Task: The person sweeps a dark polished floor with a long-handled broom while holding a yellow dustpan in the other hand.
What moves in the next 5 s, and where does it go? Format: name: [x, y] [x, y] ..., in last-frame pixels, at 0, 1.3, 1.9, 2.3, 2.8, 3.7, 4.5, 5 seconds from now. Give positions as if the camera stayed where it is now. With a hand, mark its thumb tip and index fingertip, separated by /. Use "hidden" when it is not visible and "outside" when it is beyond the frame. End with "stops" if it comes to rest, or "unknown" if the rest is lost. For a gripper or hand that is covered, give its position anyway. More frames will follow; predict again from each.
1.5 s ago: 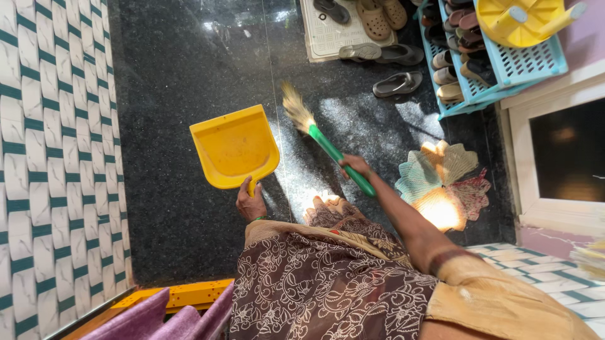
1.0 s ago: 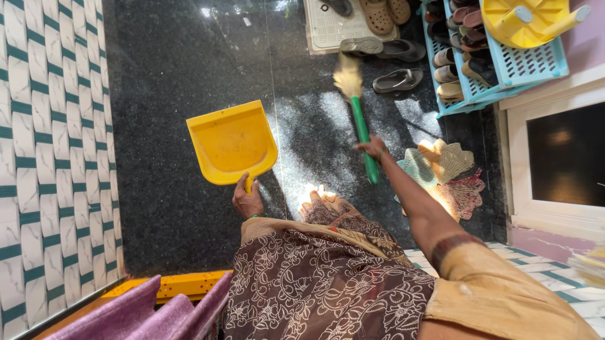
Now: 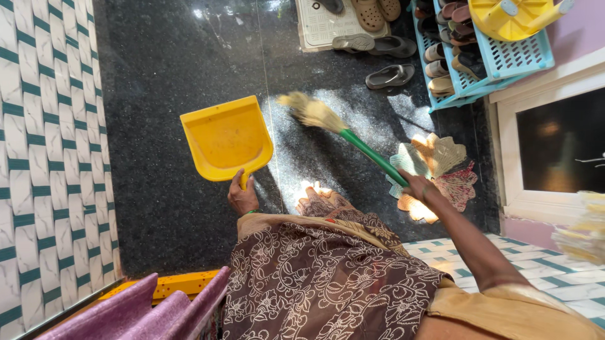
yellow plastic dustpan: [228, 138] [216, 145] [213, 142] [211, 142] stops
grass broom with green handle: [352, 138] [348, 178] [333, 140] [322, 183] [310, 156] [343, 163] [375, 178] [323, 152]
right hand: [403, 192]/[398, 170] [395, 227]/[392, 204] [370, 170]/[362, 156] [355, 204]/[349, 204] [332, 184]/[331, 172] [375, 198]/[368, 181] [383, 218]/[387, 201] [337, 181]/[338, 169]

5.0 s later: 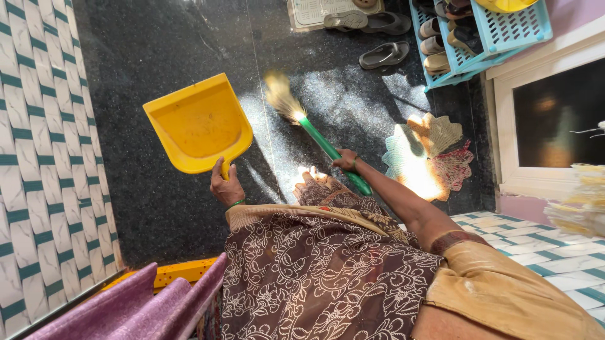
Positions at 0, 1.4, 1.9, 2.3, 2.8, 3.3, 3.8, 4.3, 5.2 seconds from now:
yellow plastic dustpan: [199, 124] [188, 134] [196, 132] [199, 130] [213, 128] [216, 128] [211, 131] [214, 131] [223, 107]
grass broom with green handle: [316, 135] [330, 126] [353, 172] [323, 150] [341, 176] [321, 143] [301, 169] [305, 128] [317, 131]
left hand: [233, 166]/[220, 158] [222, 175]/[209, 167] [231, 173]/[216, 164] [233, 171]/[219, 162] [242, 170]/[228, 160] [243, 170]/[228, 160] [240, 172]/[225, 163] [241, 171]/[226, 162] [250, 149]/[234, 140]
right hand: [331, 164]/[331, 153] [369, 163]/[360, 150] [372, 200]/[369, 189] [343, 178]/[341, 171] [372, 197]/[364, 187] [338, 176]/[339, 156] [321, 187]/[316, 170] [322, 153]/[320, 138] [334, 160]/[331, 142]

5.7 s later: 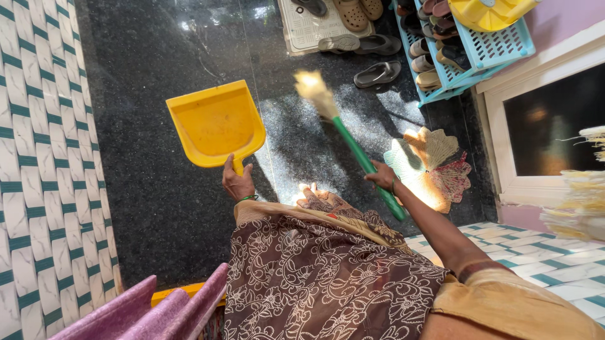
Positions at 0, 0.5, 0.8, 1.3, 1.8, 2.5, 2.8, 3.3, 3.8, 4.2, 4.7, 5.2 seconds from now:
yellow plastic dustpan: [216, 124] [215, 126] [214, 128] [215, 128] [219, 124] [224, 115] [218, 116] [207, 119] [204, 126] [207, 128] [203, 132] [194, 135]
grass broom with green handle: [347, 138] [318, 135] [318, 153] [352, 176] [319, 153] [336, 161] [322, 161] [303, 160] [327, 142] [349, 178] [321, 141] [292, 186]
left hand: [250, 166]/[230, 155] [246, 168]/[228, 157] [244, 169]/[226, 159] [245, 169]/[227, 159] [247, 167]/[230, 156] [253, 159]/[234, 148] [247, 162]/[230, 151] [240, 165]/[221, 154] [239, 171]/[220, 160] [241, 174]/[223, 163] [238, 177]/[219, 167] [232, 180]/[212, 170]
right hand: [363, 179]/[365, 161] [332, 166]/[333, 151] [344, 183]/[338, 165] [365, 205]/[366, 195] [340, 183]/[338, 173] [360, 188]/[358, 181] [349, 186]/[347, 174] [319, 179]/[322, 174] [351, 171]/[347, 156] [378, 205]/[374, 187] [337, 169]/[340, 156] [316, 199]/[309, 186]

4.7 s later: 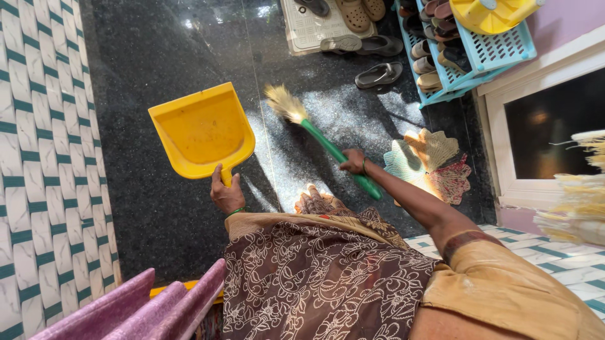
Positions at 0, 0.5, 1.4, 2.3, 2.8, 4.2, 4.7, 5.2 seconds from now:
yellow plastic dustpan: [203, 130] [194, 133] [186, 149] [209, 130] [209, 125] [229, 125] [240, 123] [250, 122]
grass broom with green handle: [321, 141] [291, 186] [339, 153] [316, 117] [343, 130] [308, 136] [345, 144] [321, 150]
left hand: [237, 176]/[218, 165] [231, 179]/[211, 168] [226, 191]/[206, 182] [241, 174]/[223, 163] [242, 167]/[223, 157] [254, 165]/[237, 154] [261, 162]/[245, 150] [269, 163]/[253, 150]
right hand: [337, 169]/[339, 157] [315, 199]/[308, 185] [369, 185]/[367, 168] [342, 150]/[341, 129] [342, 161]/[349, 154] [316, 151]/[316, 152] [357, 186]/[361, 166] [331, 175]/[333, 167]

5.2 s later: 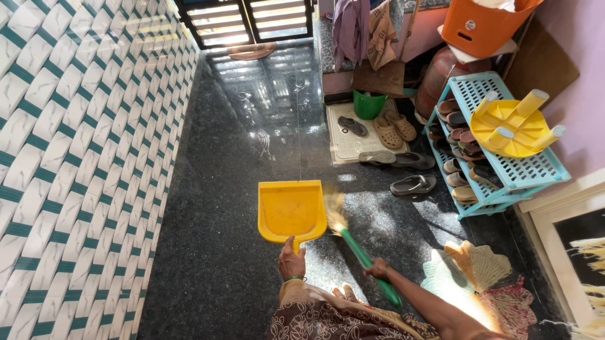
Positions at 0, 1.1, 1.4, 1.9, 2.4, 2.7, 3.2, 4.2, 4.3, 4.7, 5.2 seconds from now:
yellow plastic dustpan: [292, 212] [291, 211] [289, 214] [286, 216] [284, 216] [285, 214] [281, 216] [273, 221] stops
grass broom with green handle: [354, 246] [327, 250] [341, 231] [368, 254] [372, 254] [362, 238] [399, 272] [387, 228] [381, 225] [347, 220] [376, 256]
left hand: [304, 250]/[291, 236] [304, 248]/[291, 236] [301, 252]/[288, 240] [299, 255]/[286, 243] [298, 255]/[285, 242] [299, 253]/[285, 240] [295, 255]/[282, 242] [289, 260]/[276, 247] stops
right hand: [362, 273]/[365, 265] [345, 272]/[344, 265] [348, 249]/[351, 248] [384, 283]/[380, 271] [395, 283]/[390, 271] [379, 268]/[375, 251] [410, 303]/[410, 294] [384, 254]/[393, 243] [379, 249]/[383, 250] [359, 244]/[362, 233] [400, 289]/[397, 273]

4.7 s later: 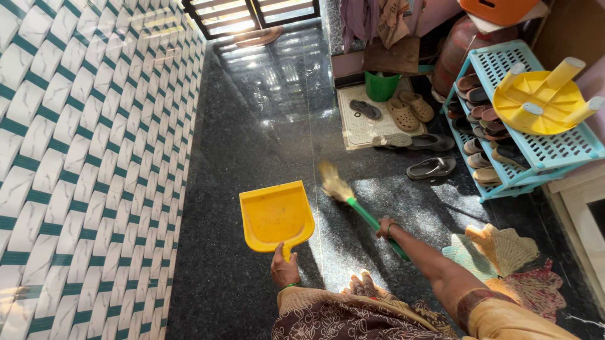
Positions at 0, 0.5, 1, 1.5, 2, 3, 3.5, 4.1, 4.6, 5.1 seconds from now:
yellow plastic dustpan: [276, 216] [280, 215] [275, 219] [273, 220] [273, 216] [273, 225] [267, 220] [249, 205] [220, 199] [240, 190]
grass broom with green handle: [360, 210] [391, 247] [407, 226] [365, 219] [376, 237] [374, 195] [378, 232] [412, 221] [374, 236] [359, 245]
left hand: [295, 254]/[281, 242] [299, 253]/[284, 241] [299, 257]/[282, 245] [296, 258]/[280, 246] [297, 255]/[281, 244] [296, 262]/[279, 250] [292, 255]/[275, 245] [279, 232]/[260, 226] [251, 225]/[233, 220] [265, 223]/[248, 212]
right hand: [373, 234]/[376, 223] [415, 280]/[413, 263] [408, 257]/[414, 255] [375, 246]/[379, 242] [397, 281]/[399, 282] [398, 216]/[395, 228] [420, 268]/[423, 265] [421, 273]/[429, 251] [408, 276]/[405, 254] [431, 304]/[417, 283]

